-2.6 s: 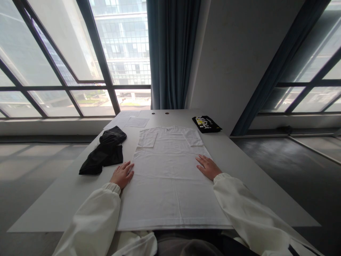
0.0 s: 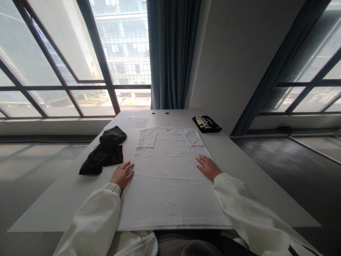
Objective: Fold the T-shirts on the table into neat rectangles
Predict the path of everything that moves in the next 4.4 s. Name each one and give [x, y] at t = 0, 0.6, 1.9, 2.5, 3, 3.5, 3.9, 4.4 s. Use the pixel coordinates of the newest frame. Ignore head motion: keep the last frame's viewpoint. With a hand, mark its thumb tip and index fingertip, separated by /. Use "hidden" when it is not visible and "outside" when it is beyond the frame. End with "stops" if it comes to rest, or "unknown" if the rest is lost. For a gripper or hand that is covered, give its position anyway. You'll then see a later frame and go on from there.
left hand: [132, 171]/[133, 164] [132, 171]/[133, 165] [130, 181]/[130, 183] [131, 183]/[135, 175] [133, 184]/[137, 171] [133, 194]/[135, 188] [135, 192]/[141, 178] [154, 206]/[158, 187]
right hand: [198, 166]/[196, 158] [198, 166]/[196, 159] [156, 147]/[155, 147] [138, 145]/[140, 142] [140, 142]/[143, 140] [146, 136]/[147, 137] [152, 135]/[152, 132] [158, 138]/[159, 135]

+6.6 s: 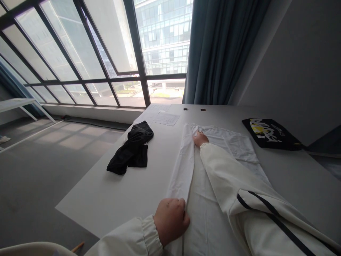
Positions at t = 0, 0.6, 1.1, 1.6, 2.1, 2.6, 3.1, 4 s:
left hand: [183, 215]/[182, 214] [187, 207]/[186, 202] [189, 219]/[185, 221] [198, 216]/[193, 215] [188, 203]/[188, 184] [188, 211]/[190, 189] [186, 207]/[189, 188] [202, 221]/[202, 221]
right hand: [195, 136]/[198, 131] [196, 137]/[199, 131] [197, 137]/[199, 127] [200, 139]/[203, 132] [201, 138]/[204, 135] [184, 148]/[186, 141] [183, 139]/[186, 134] [200, 136]/[200, 133]

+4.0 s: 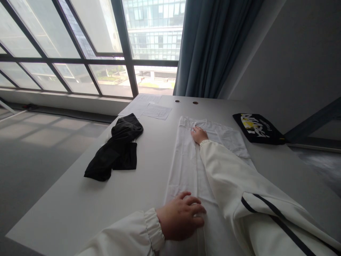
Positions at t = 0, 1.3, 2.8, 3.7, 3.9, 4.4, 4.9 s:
white T-shirt: [204, 178] [204, 178] [207, 189] [206, 187] [204, 183] [205, 179] [203, 179]
left hand: [199, 225]/[199, 224] [182, 227]/[183, 223] outside [182, 226]/[187, 202] [181, 234]/[189, 209] [181, 212]/[189, 200] [181, 173]/[179, 159]

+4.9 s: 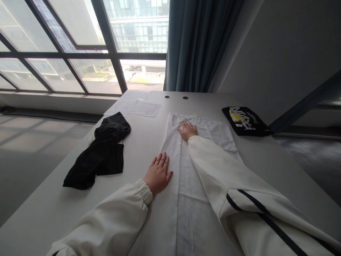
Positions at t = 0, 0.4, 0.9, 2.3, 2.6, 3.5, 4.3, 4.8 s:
left hand: [171, 171]/[169, 157] [164, 207]/[164, 184] [167, 217]/[166, 191] [166, 235]/[168, 199] [158, 242]/[166, 211] [169, 174]/[170, 166] [172, 123]/[169, 118] [169, 121]/[166, 116]
right hand: [178, 128]/[182, 122] [174, 133]/[176, 126] [160, 138]/[164, 130] [164, 149]/[165, 138] [164, 150]/[165, 139] [174, 241]/[160, 217] [178, 212]/[170, 196] [180, 211]/[170, 202]

